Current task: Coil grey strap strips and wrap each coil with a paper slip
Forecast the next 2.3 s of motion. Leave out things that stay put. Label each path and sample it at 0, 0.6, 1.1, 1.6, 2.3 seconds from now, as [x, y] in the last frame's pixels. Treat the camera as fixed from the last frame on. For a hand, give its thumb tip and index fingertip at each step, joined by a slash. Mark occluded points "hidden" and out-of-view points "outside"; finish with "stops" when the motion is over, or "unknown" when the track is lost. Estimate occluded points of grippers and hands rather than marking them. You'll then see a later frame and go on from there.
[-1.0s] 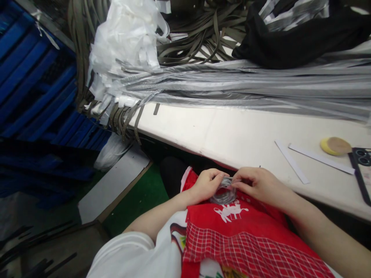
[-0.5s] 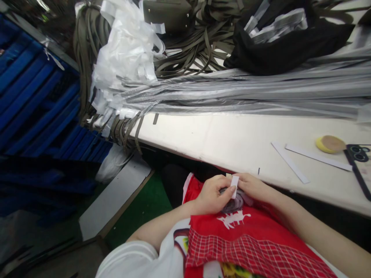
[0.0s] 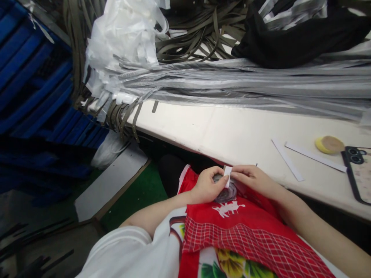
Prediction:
grey strap in clear sleeve: [224, 189] [222, 187] [234, 167] [252, 172] [236, 157]
white paper slip: [227, 175] [226, 177] [234, 164] [252, 168] [240, 159]
left hand: [228, 177]/[225, 179] [231, 185]/[228, 179] [240, 163]/[236, 163] [263, 165]/[254, 165] [243, 160]/[236, 154]
right hand: [230, 174]/[229, 181] [232, 182]/[225, 179] [358, 167]/[351, 159] outside [323, 166]/[316, 172]

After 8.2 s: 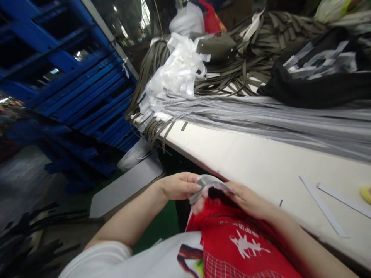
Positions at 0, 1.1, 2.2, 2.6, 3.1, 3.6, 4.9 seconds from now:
grey strap in clear sleeve: [210, 183] [198, 161] [183, 138] [202, 160] [152, 130] [198, 133] [193, 114]
left hand: [203, 187]/[206, 193] [194, 162]/[190, 162] [179, 132]/[186, 130] [198, 146]/[191, 173] [135, 106]/[138, 127] [205, 141]/[198, 144] [197, 115]/[201, 113]
right hand: [226, 197]/[218, 195] [230, 171]/[231, 183] unknown

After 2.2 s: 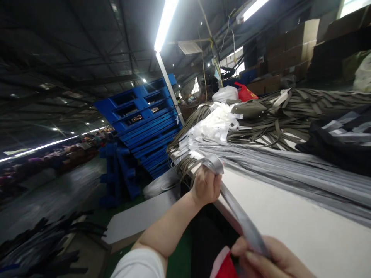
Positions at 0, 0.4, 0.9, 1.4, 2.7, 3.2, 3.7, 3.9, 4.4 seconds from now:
grey strap in clear sleeve: [220, 179] [233, 204] [197, 168] [232, 177] [229, 162] [249, 224] [293, 275] outside outside
left hand: [219, 174]/[222, 173] [231, 188]/[222, 214] [190, 150]/[193, 165] [237, 186]/[231, 187] [232, 163]/[235, 162] [251, 216]/[238, 231] [274, 237]/[285, 245] outside outside

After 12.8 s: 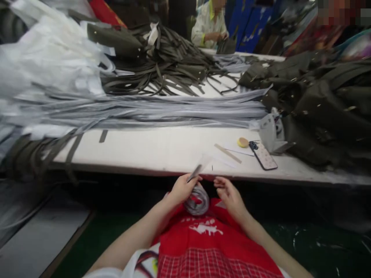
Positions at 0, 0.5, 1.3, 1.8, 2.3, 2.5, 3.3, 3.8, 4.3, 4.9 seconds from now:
grey strap in clear sleeve: [197, 199] [192, 227] [190, 214] [194, 210] [193, 210] [193, 210] [192, 213] [191, 216] [192, 217] [196, 221]
white paper slip with tan back: [228, 154] [228, 154] [228, 154] [228, 154] [223, 151] [221, 152] [202, 198] [194, 215] [196, 221] [198, 229]
left hand: [198, 178]/[200, 183] [196, 201]/[195, 205] [195, 194]/[196, 202] [199, 193]/[199, 200] [199, 192]/[198, 200] [199, 193]/[198, 200] [196, 193]/[198, 202] [196, 196]/[197, 203] [195, 199]/[196, 207] [195, 206]/[202, 207]
right hand: [217, 192]/[216, 181] [199, 215]/[201, 222] [223, 162]/[221, 163] [223, 162]/[222, 162] [223, 162]/[222, 162] [224, 161]/[222, 163] [213, 194]/[214, 195] [201, 216]/[207, 221] [198, 214]/[203, 215] [209, 211]/[203, 204]

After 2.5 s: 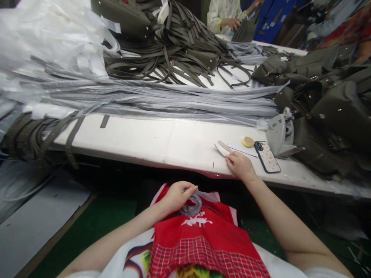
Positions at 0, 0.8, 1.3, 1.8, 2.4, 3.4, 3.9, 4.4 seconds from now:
grey strap in clear sleeve: [191, 204] [190, 206] [188, 209] [189, 210] [192, 214] [195, 214] [195, 212] [192, 206]
white paper slip with tan back: [225, 149] [201, 194] [192, 210] [193, 215] [195, 223] [199, 201] [199, 199] [202, 199]
left hand: [198, 188]/[197, 194] [196, 188]/[196, 196] [195, 190]/[196, 197] [194, 193]/[194, 201] [194, 200]/[200, 202] [199, 204]/[197, 211] [200, 203]/[196, 195] [201, 194]/[201, 193]
right hand: [227, 159]/[225, 160] [213, 191]/[214, 192] [198, 210]/[204, 215] [195, 208]/[200, 209] [207, 207]/[202, 199] [197, 193]/[196, 199] [201, 199]/[200, 202] [205, 214]/[196, 196]

